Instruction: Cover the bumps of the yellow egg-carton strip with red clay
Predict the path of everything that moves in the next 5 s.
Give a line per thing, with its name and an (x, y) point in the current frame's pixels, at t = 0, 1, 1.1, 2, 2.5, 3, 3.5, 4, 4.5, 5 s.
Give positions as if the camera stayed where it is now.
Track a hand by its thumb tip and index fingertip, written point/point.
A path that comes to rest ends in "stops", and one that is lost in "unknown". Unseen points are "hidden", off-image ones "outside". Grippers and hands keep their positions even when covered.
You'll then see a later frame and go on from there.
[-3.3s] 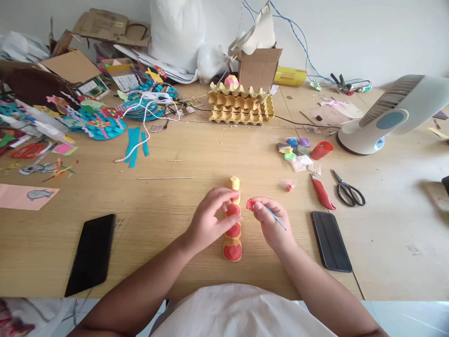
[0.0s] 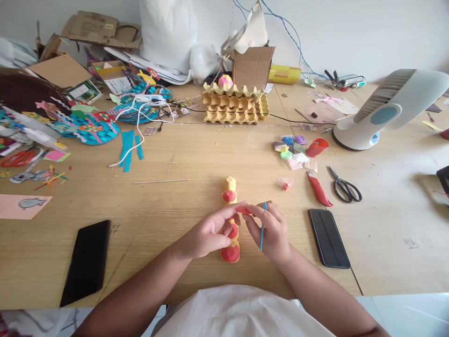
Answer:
small piece of red clay: (243, 212) (242, 208) (243, 208) (250, 206) (246, 209) (249, 211) (251, 211) (244, 215) (254, 207) (239, 212)
thin blue sculpting tool: (263, 227) (261, 226) (262, 227) (267, 226) (264, 231) (273, 227) (275, 227) (267, 233) (274, 227) (258, 229)
left hand: (227, 240)/(249, 205) (226, 248)/(252, 210) (226, 250)/(252, 212) (212, 238)/(248, 206) (208, 241)/(249, 208) (215, 243)/(248, 212) (234, 233)/(255, 211) (233, 228)/(252, 217) (197, 195)/(232, 182) (197, 241)/(221, 187)
right hand: (248, 213)/(242, 206) (249, 211)/(242, 206) (249, 212)/(241, 204) (253, 210)/(246, 200) (252, 212)/(245, 203) (256, 210)/(244, 207) (258, 210)/(247, 207) (253, 215)/(243, 210) (260, 210)/(252, 203) (247, 213)/(240, 209)

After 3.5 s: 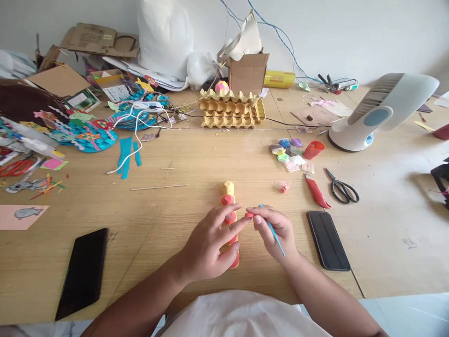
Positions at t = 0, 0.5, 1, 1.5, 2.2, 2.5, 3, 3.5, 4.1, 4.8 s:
small piece of red clay: (249, 215) (242, 220) (252, 211) (237, 216) (240, 211) (242, 210) (236, 216) (248, 207) (236, 216) (232, 220)
thin blue sculpting tool: (273, 231) (265, 237) (272, 231) (256, 233) (259, 230) (261, 229) (256, 236) (278, 222) (262, 223) (265, 227)
left hand: (233, 238)/(252, 216) (232, 233)/(250, 221) (195, 200)/(229, 187) (194, 247)/(218, 193) (194, 194)/(229, 187) (196, 193)/(230, 188) (205, 201)/(248, 211) (198, 200)/(236, 196) (231, 217)/(231, 220) (231, 221)/(233, 218)
right hand: (256, 214)/(245, 212) (251, 219)/(240, 214) (258, 214)/(249, 208) (245, 217)/(238, 213) (249, 216)/(239, 206) (250, 213)/(240, 206) (248, 221)/(235, 211) (252, 208)/(243, 209) (240, 219)/(232, 214) (241, 221)/(236, 218)

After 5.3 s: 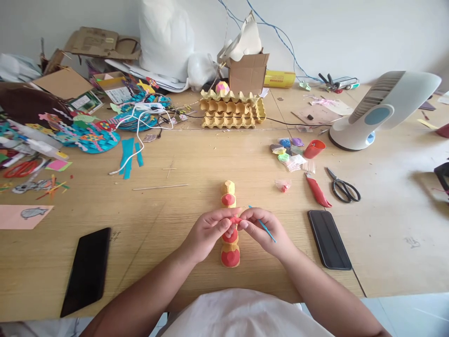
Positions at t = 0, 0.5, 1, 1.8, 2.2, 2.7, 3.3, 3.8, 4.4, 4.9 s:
left hand: (230, 219)/(240, 211) (239, 241)/(240, 207) (239, 230)/(242, 215) (237, 225)/(243, 221) (233, 222)/(241, 217) (235, 226)/(241, 222) (236, 226)/(241, 223) stops
right hand: (240, 221)/(239, 227) (239, 221)/(240, 227) (240, 221)/(242, 231) (243, 219)/(244, 234) (243, 219)/(238, 230) (241, 224)/(239, 235) (244, 223)/(242, 234) (242, 221)/(243, 235) (241, 224)/(241, 234) (238, 225)/(241, 238)

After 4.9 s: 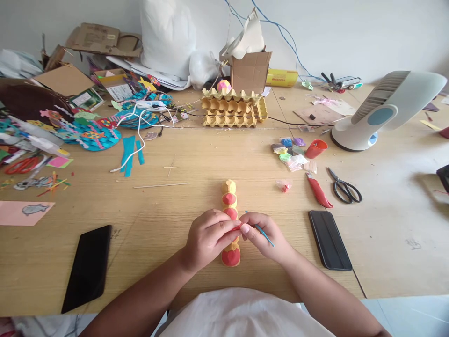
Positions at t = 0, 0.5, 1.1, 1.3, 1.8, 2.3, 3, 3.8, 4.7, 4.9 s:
small piece of red clay: (237, 227) (236, 221) (231, 188) (230, 185) (230, 184) (230, 187) (231, 187) (234, 184) (234, 193) (234, 192)
thin blue sculpting tool: (261, 229) (260, 225) (255, 195) (248, 192) (247, 191) (246, 192) (248, 188) (256, 184) (263, 191) (262, 190)
left hand: (240, 227)/(242, 225) (238, 221)/(242, 218) (230, 188)/(231, 186) (231, 187)/(231, 186) (226, 185)/(227, 185) (225, 186)/(224, 187) (228, 184)/(231, 184) (227, 179)/(238, 187) (228, 186)/(231, 191) (228, 185)/(232, 189)
right hand: (239, 224)/(241, 238) (239, 220)/(242, 230) (232, 187)/(236, 195) (233, 185)/(235, 190) (233, 186)/(234, 188) (233, 187)/(235, 190) (230, 186)/(240, 190) (241, 182)/(250, 183) (240, 191)/(253, 190) (237, 191)/(252, 190)

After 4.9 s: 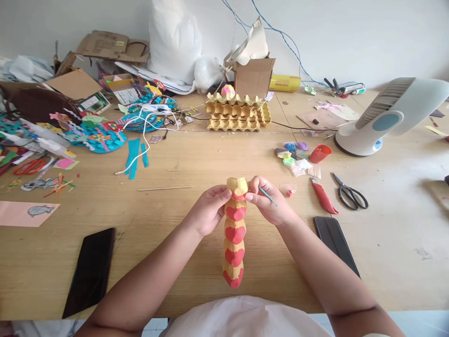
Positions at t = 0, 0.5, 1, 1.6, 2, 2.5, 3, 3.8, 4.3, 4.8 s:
small piece of red clay: (239, 198) (237, 190) (237, 190) (237, 190) (237, 189) (236, 188) (236, 189) stops
thin blue sculpting tool: (267, 196) (259, 191) (259, 192) (260, 192) (261, 191) (261, 191) (260, 192) (258, 194) stops
right hand: (242, 196)/(256, 195) (242, 187)/(252, 190) (241, 188)/(252, 191) (242, 187)/(253, 192) (243, 187)/(253, 191) (243, 186)/(253, 191) (242, 188)/(251, 192) (238, 193)/(254, 191) (238, 192)/(255, 193) (233, 191)/(254, 194)

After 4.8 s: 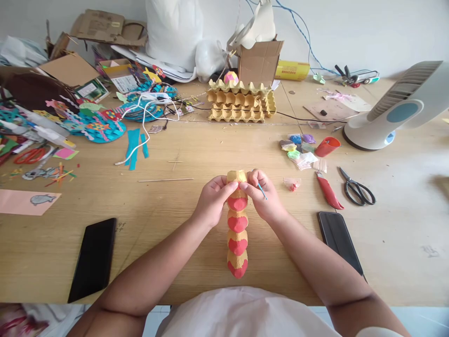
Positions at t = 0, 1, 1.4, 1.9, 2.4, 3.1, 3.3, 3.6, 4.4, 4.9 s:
right hand: (236, 184)/(257, 187) (236, 183)/(258, 185) (242, 181)/(255, 183) (236, 186)/(258, 185) (237, 190)/(257, 186) (240, 188)/(260, 187) (239, 189)/(260, 187) (241, 189)/(256, 185) (238, 192)/(258, 187) (245, 181)/(260, 184)

